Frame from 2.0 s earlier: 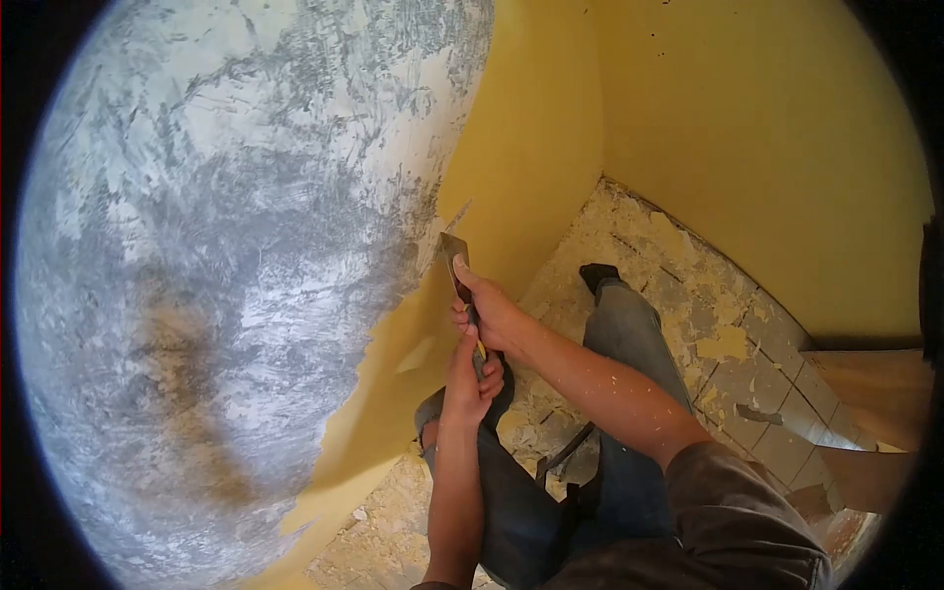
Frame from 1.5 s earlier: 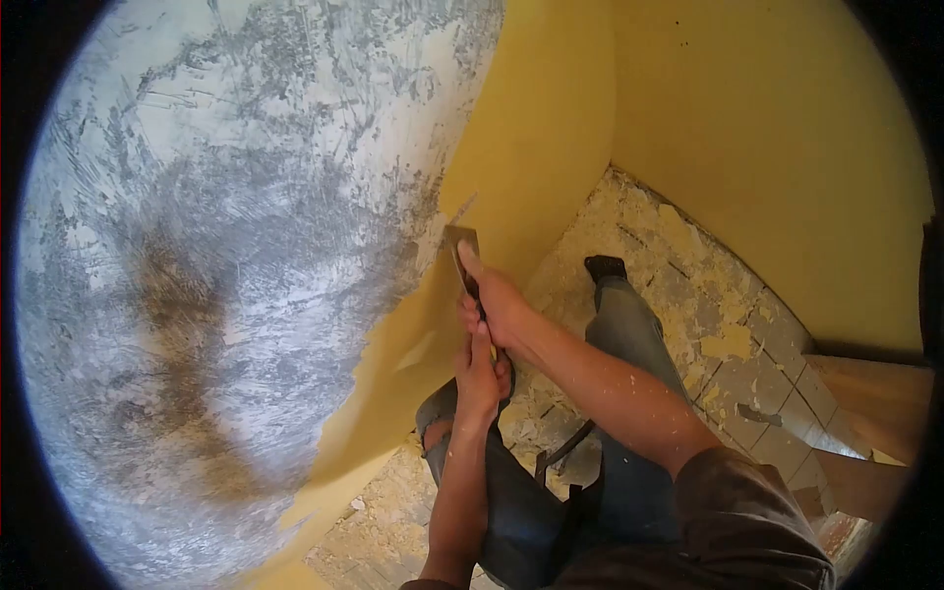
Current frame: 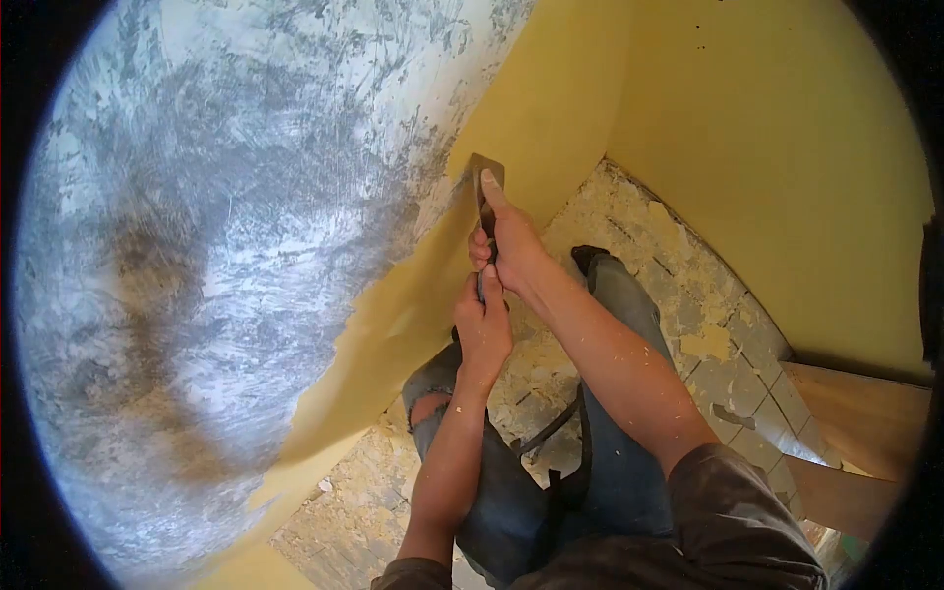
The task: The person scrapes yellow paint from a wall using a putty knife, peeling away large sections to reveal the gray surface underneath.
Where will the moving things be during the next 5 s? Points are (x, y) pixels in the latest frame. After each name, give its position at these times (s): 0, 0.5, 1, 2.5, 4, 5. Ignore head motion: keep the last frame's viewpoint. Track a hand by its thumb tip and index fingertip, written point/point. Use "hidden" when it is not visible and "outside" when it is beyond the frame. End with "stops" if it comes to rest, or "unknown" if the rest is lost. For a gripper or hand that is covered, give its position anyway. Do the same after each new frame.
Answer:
putty knife with gray and yellow handle: (487, 221) (467, 244) (460, 249) (468, 237) (484, 206) (468, 247)
left hand: (488, 271)/(497, 288) (469, 290)/(479, 296) (455, 295)/(459, 299) (470, 288)/(473, 286) (486, 258)/(488, 269) (474, 294)/(475, 289)
right hand: (486, 174)/(479, 218) (463, 192)/(455, 239) (466, 194)/(446, 242) (474, 179)/(463, 234) (485, 145)/(469, 193) (470, 187)/(460, 240)

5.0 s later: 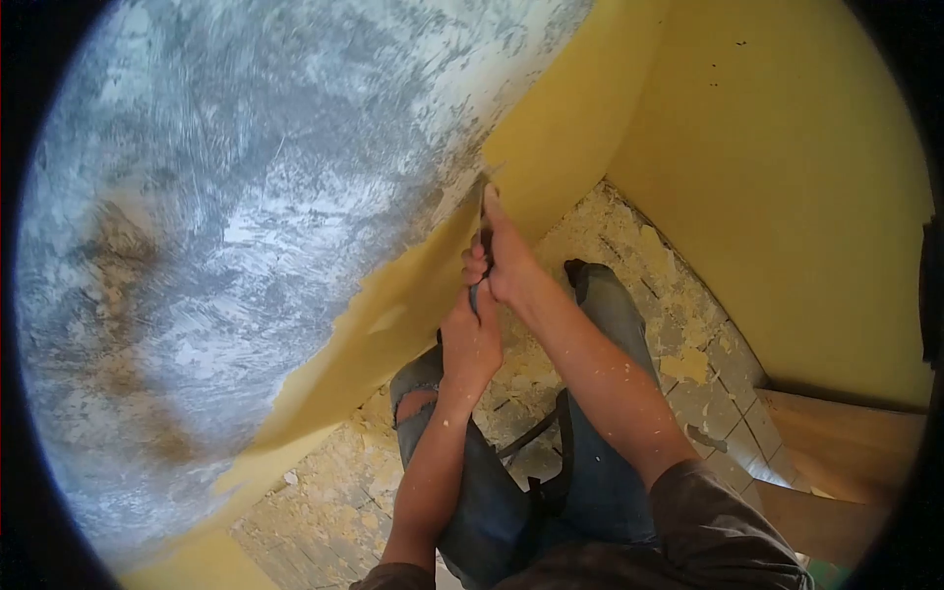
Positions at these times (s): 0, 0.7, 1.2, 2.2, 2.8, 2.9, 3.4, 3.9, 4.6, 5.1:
putty knife with gray and yellow handle: (484, 240) (483, 233) (499, 225) (481, 269) (470, 263) (468, 260) (501, 248) (504, 240) (506, 228) (515, 213)
left hand: (486, 285)/(483, 282) (476, 279)/(473, 291) (498, 269)/(494, 281) (438, 391)/(405, 378) (444, 368)/(418, 360) (442, 370)/(417, 363) (429, 368)/(406, 365) (433, 367)/(408, 363) stops
right hand: (492, 184)/(476, 232) (497, 178)/(472, 221) (510, 169)/(492, 218) (479, 251)/(462, 255) (467, 246)/(474, 228) (467, 243)/(461, 233) (499, 232)/(490, 236) (499, 211)/(494, 242) (503, 192)/(496, 231) (509, 177)/(503, 217)

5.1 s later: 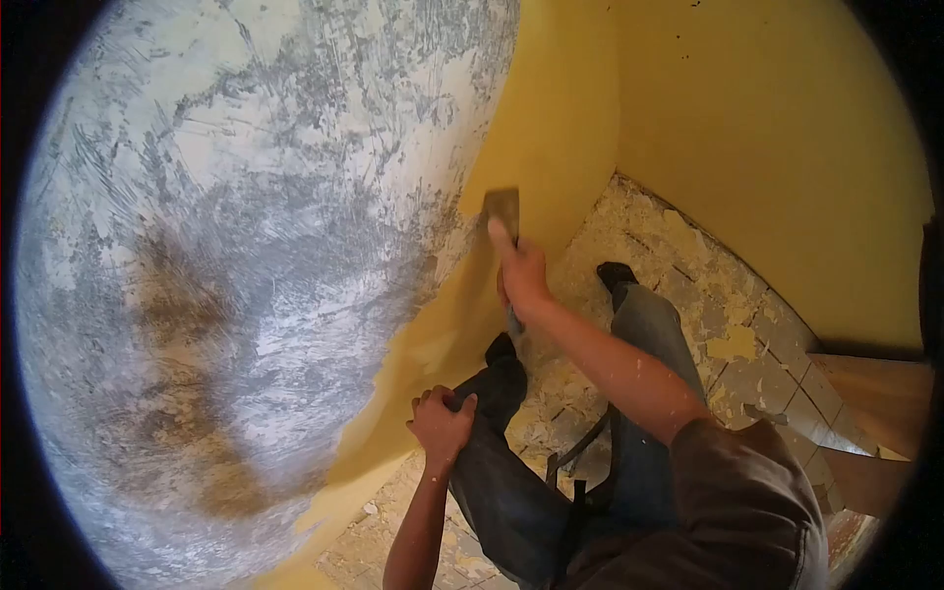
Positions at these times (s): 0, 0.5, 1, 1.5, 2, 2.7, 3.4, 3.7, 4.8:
putty knife with gray and yellow handle: (509, 255) (508, 265) (498, 277) (503, 274) (495, 282) (502, 277) (527, 287) (492, 313) (489, 316)
right hand: (494, 224)/(500, 260) (482, 240)/(507, 272) (476, 246)/(499, 282) (476, 239)/(499, 276) (470, 244)/(496, 283) (478, 234)/(502, 283) (511, 282)/(517, 277) (491, 311)/(485, 292) (482, 301)/(466, 318)

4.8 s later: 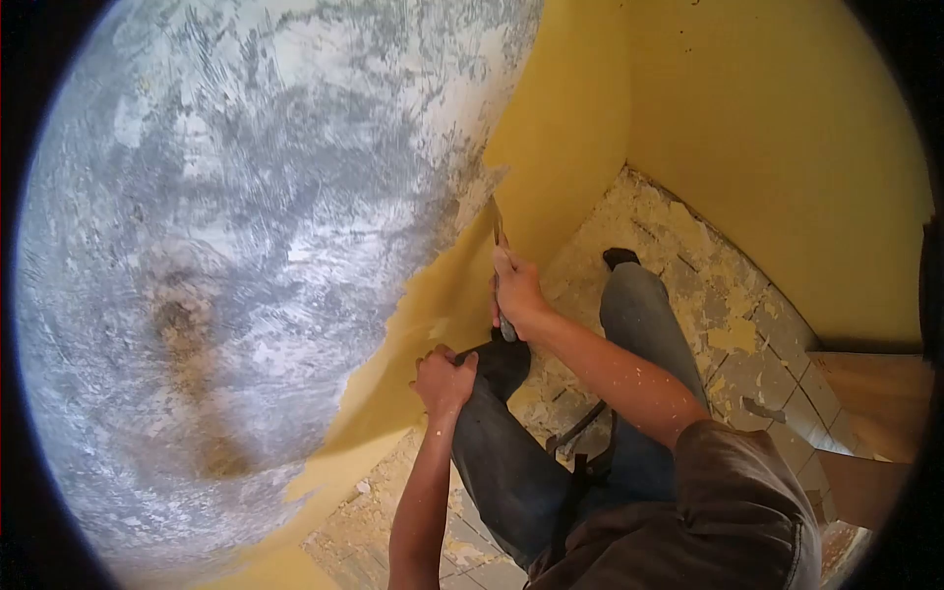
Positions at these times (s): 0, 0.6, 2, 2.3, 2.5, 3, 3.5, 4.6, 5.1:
putty knife with gray and yellow handle: (503, 264) (520, 238) (518, 250) (540, 208) (514, 246) (512, 256) (522, 230) (510, 256) (513, 253)
right hand: (498, 248)/(481, 266) (513, 231)/(512, 221) (505, 242)/(514, 224) (527, 203)/(520, 207) (510, 227)/(503, 252) (507, 234)/(493, 259) (520, 211)/(506, 243) (507, 230)/(491, 256) (504, 232)/(499, 240)

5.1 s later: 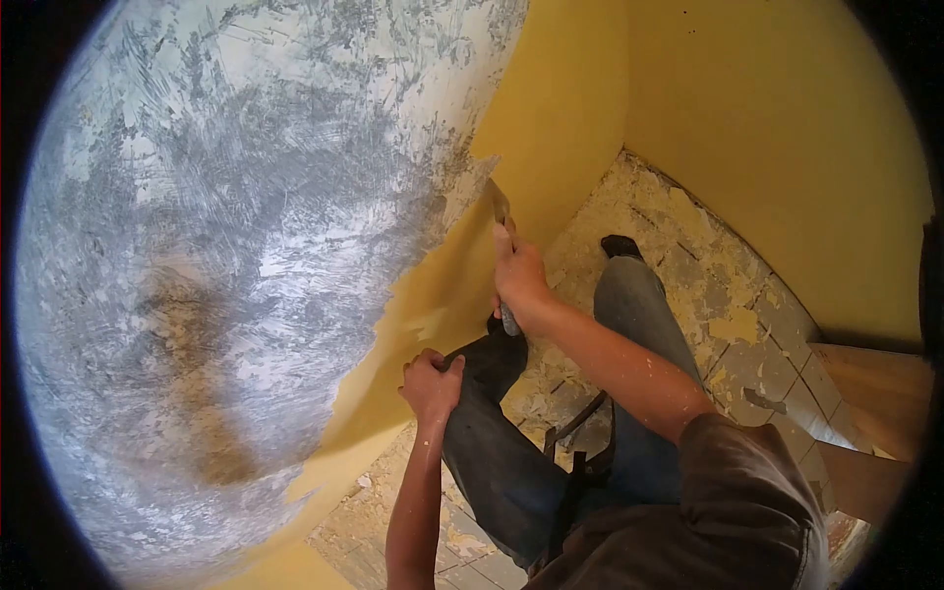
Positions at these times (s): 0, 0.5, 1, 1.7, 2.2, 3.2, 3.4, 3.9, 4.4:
right hand: (495, 229)/(491, 235) (498, 227)/(499, 225) (506, 217)/(490, 242) (499, 217)/(506, 216) (508, 209)/(496, 242) (502, 206)/(496, 245) (511, 202)/(492, 231) (509, 203)/(499, 241) (500, 208)/(495, 250)

